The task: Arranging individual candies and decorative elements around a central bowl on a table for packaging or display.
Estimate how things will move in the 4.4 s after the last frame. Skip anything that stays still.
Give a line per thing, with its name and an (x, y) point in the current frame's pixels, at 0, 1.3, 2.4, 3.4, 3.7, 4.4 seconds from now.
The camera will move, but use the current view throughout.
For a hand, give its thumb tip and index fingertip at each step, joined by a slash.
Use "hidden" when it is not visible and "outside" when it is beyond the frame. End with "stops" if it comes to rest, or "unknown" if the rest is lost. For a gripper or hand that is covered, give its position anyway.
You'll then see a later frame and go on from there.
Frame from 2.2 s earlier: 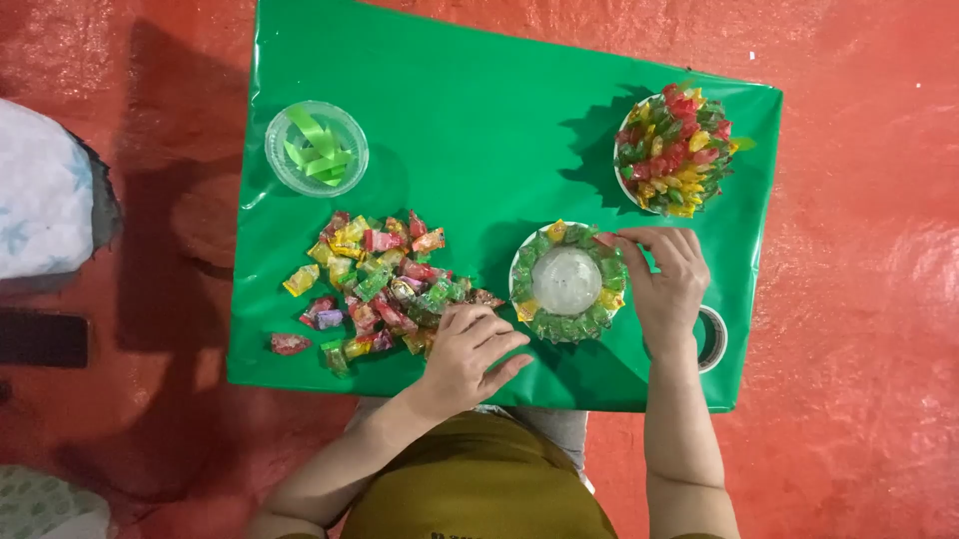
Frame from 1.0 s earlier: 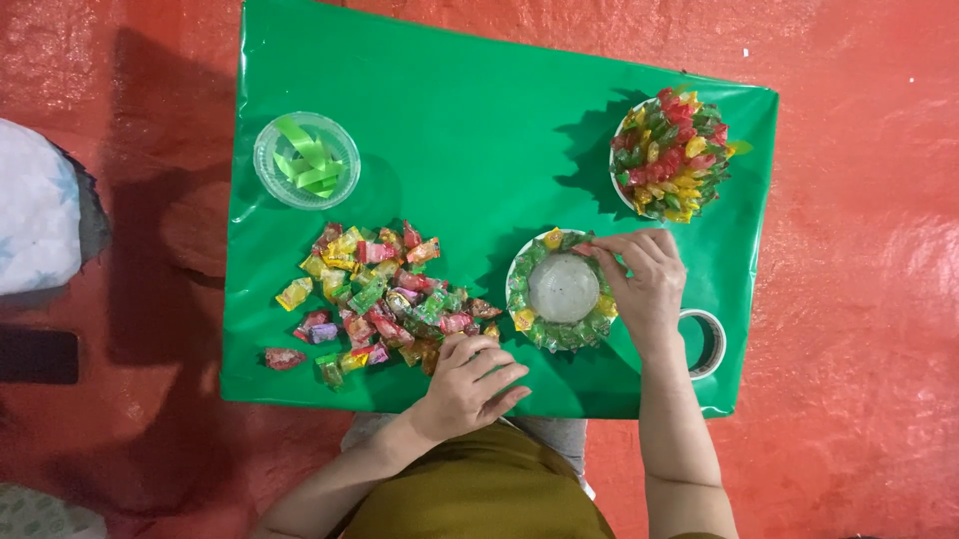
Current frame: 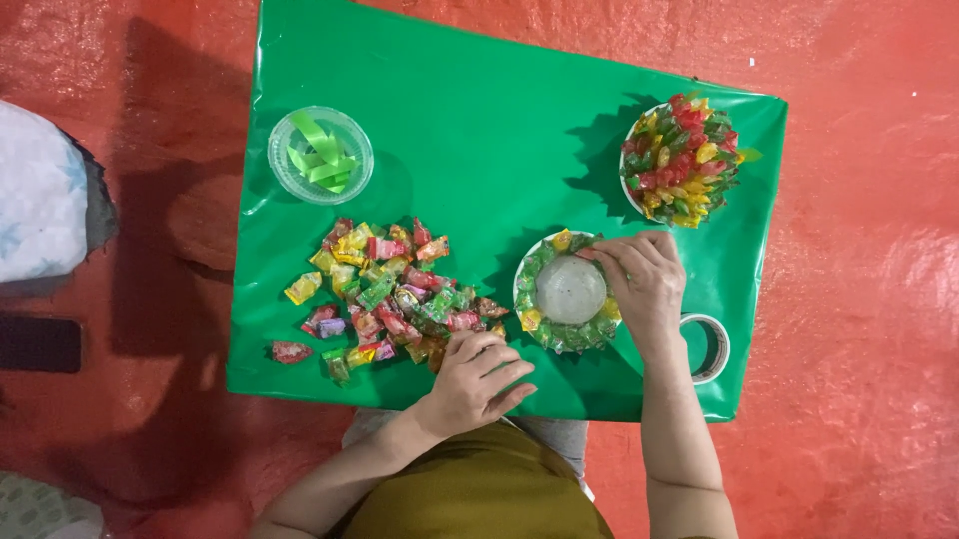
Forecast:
red wrapped candy: (586, 253) (613, 273) stops
pinkish-red wrapped candy: (385, 249) (385, 249) (385, 249) (385, 249) (385, 249) (366, 256)
left hand: (534, 387)/(530, 371) (537, 386)/(533, 369) (532, 386)/(531, 371) (530, 394)/(528, 377) (523, 412)/(522, 386) (375, 279)/(352, 259)
right hand: (593, 246)/(595, 245) (623, 272)/(628, 273) (617, 270)/(626, 272) (623, 272)/(626, 271) (652, 287)/(653, 278) (529, 386)/(522, 380)

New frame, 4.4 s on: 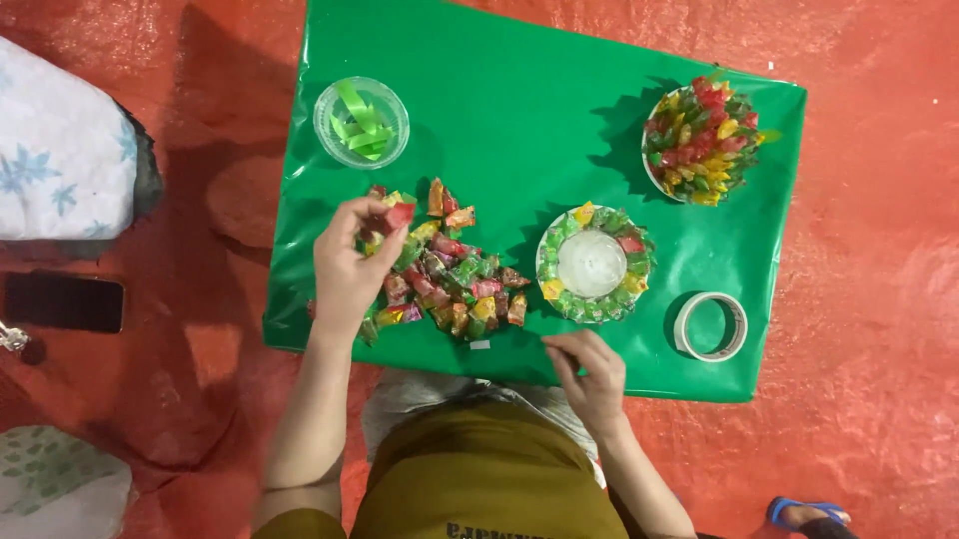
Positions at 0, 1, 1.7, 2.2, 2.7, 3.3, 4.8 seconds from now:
red wrapped candy: (484, 287) (484, 287) (566, 358) (622, 333) (616, 331) (613, 343) hidden
pinkish-red wrapped candy: (397, 216) (460, 304) (451, 281) (445, 263) stops
left hand: (406, 234)/(386, 212) (444, 306)/(464, 311) (507, 279)/(504, 245) (626, 251)/(634, 238) (629, 242)/(628, 231) (617, 238)/(628, 223) (455, 294)/(451, 277)
right hand: (549, 347)/(542, 339) (480, 326)/(480, 314) (573, 360)/(576, 354) (640, 336)/(642, 331) (633, 334)/(635, 329) (628, 343)/(631, 340) (518, 314)/(512, 302)

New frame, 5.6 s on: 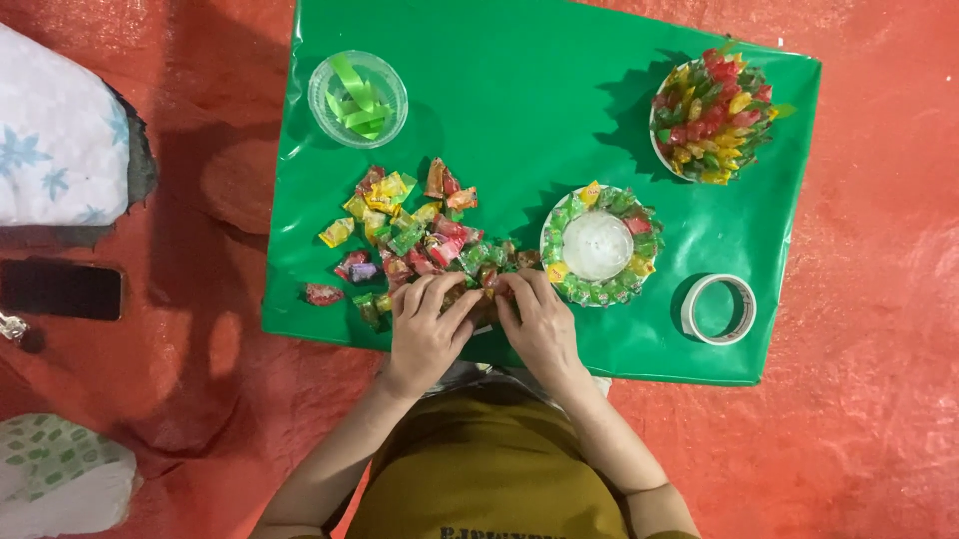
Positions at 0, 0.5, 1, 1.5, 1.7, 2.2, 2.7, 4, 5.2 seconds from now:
red wrapped candy: hidden (510, 284) (511, 293) (502, 308) (516, 329) (558, 351) (586, 336) (593, 371) (656, 248)
left hand: (475, 303)/(478, 292) (429, 280)/(425, 272) (446, 301)/(440, 296) (490, 311)/(485, 304) (503, 328)/(511, 322) (549, 346)/(552, 341) (580, 338)/(580, 336) (579, 371)/(584, 366) (637, 223)/(639, 218)
right hand: (498, 294)/(501, 276) (513, 293)/(512, 274) (511, 302)/(515, 283) (508, 315)/(509, 300) (528, 330)/(524, 320) (575, 376)/(569, 343) (597, 330)/(591, 331) (594, 383)/(594, 359) (656, 254)/(666, 239)

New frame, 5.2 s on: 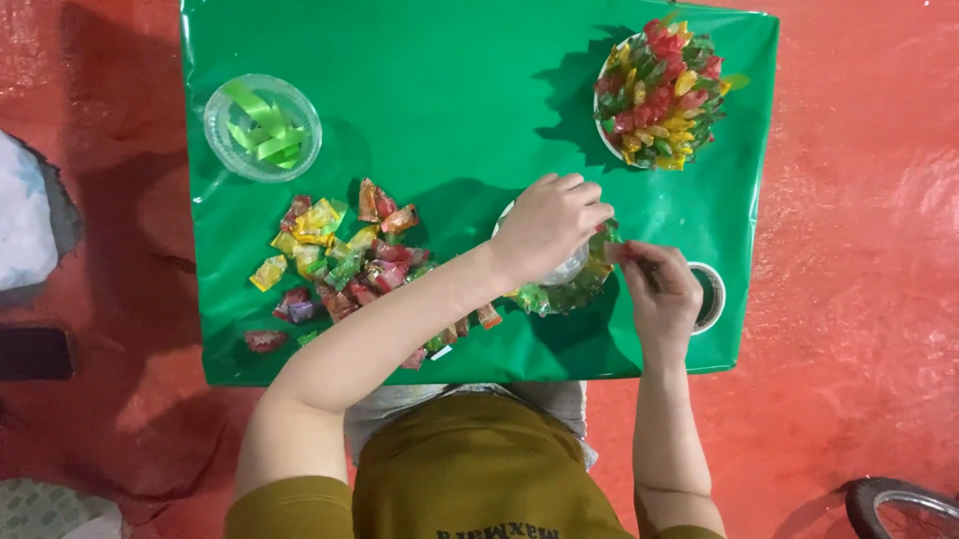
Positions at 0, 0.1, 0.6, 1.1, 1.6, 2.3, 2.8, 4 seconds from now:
pinkish-red wrapped candy: (388, 274) (388, 274) (388, 274) (388, 274) (388, 274) (388, 274) (388, 274) (573, 330)
left hand: (594, 226)/(595, 222) (599, 227)/(598, 222) (602, 218)/(588, 222) (604, 218)/(589, 223) (597, 219)/(599, 215) (556, 212)/(576, 189) (371, 248)/(370, 237) (550, 346)/(558, 318)
right hand: (616, 258)/(625, 242) (619, 255)/(625, 239) (606, 246)/(613, 238) (608, 247)/(609, 235) (610, 247)/(617, 240) (640, 256)/(643, 240) (616, 296)/(614, 287) (580, 327)/(581, 319)

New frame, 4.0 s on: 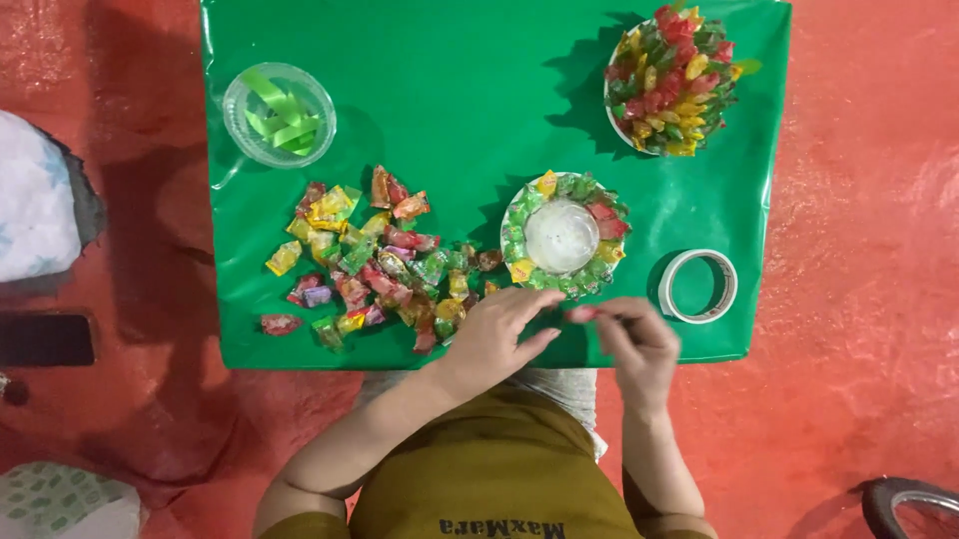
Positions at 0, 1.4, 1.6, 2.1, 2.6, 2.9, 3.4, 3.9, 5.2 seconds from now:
pinkish-red wrapped candy: (580, 314) (621, 269) (613, 258) (614, 254) (613, 255) (611, 255) (610, 251) (612, 248) (614, 243)
left hand: (556, 329)/(565, 301) (590, 320)/(598, 300) (591, 322)/(598, 300) (587, 323)/(595, 300) (596, 303)/(606, 286) (584, 281)/(586, 267) (588, 274)/(591, 268) (581, 259)/(589, 258) (592, 233)/(595, 228)
right hand: (587, 310)/(588, 302) (642, 267)/(639, 254) (632, 255)/(636, 245) (627, 247)/(629, 248) (636, 252)/(635, 251) (630, 251)/(632, 248) (622, 248)/(625, 249) (630, 255)/(647, 233) (615, 251)/(638, 227)

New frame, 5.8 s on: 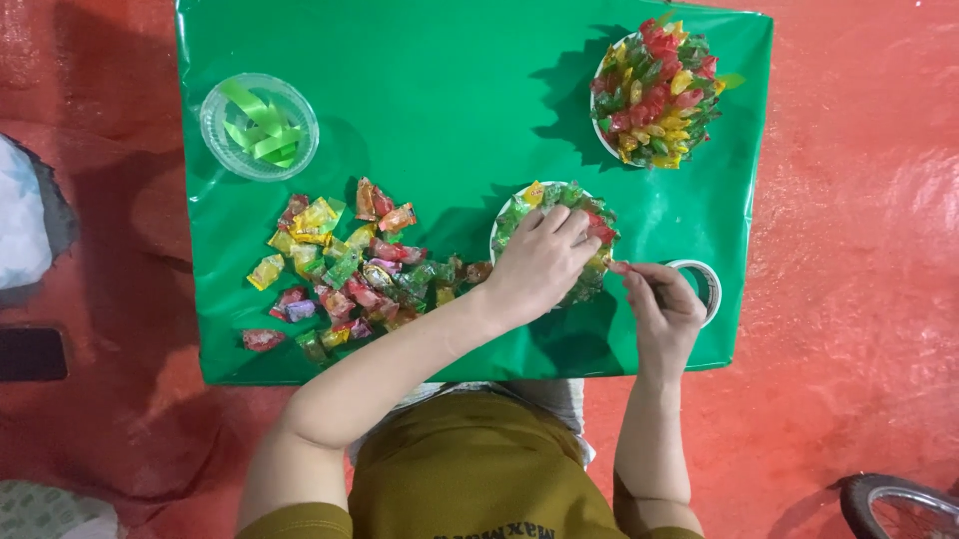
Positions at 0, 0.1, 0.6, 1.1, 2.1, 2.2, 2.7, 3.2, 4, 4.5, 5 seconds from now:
pinkish-red wrapped candy: (617, 268) (615, 266) (619, 263) (602, 261) (604, 253) (602, 249) (605, 251) (606, 256) (602, 257) stops
left hand: (585, 256)/(590, 244) (587, 277)/(597, 250) (615, 266)/(613, 262) (575, 265)/(575, 256) (583, 244)/(589, 235) (600, 223)/(601, 223) (608, 220)/(608, 227) (604, 226)/(610, 229) (592, 217)/(587, 220) (591, 268)/(593, 246) (588, 271)/(595, 244)
right hand: (623, 271)/(630, 265) (621, 281)/(629, 273) (627, 275)/(633, 274) (601, 273)/(604, 266) (611, 264)/(610, 237) (596, 262)/(609, 241) (596, 262)/(615, 245) (597, 260)/(614, 245) (625, 245)/(624, 233) (604, 259)/(614, 254) (603, 260)/(615, 257)

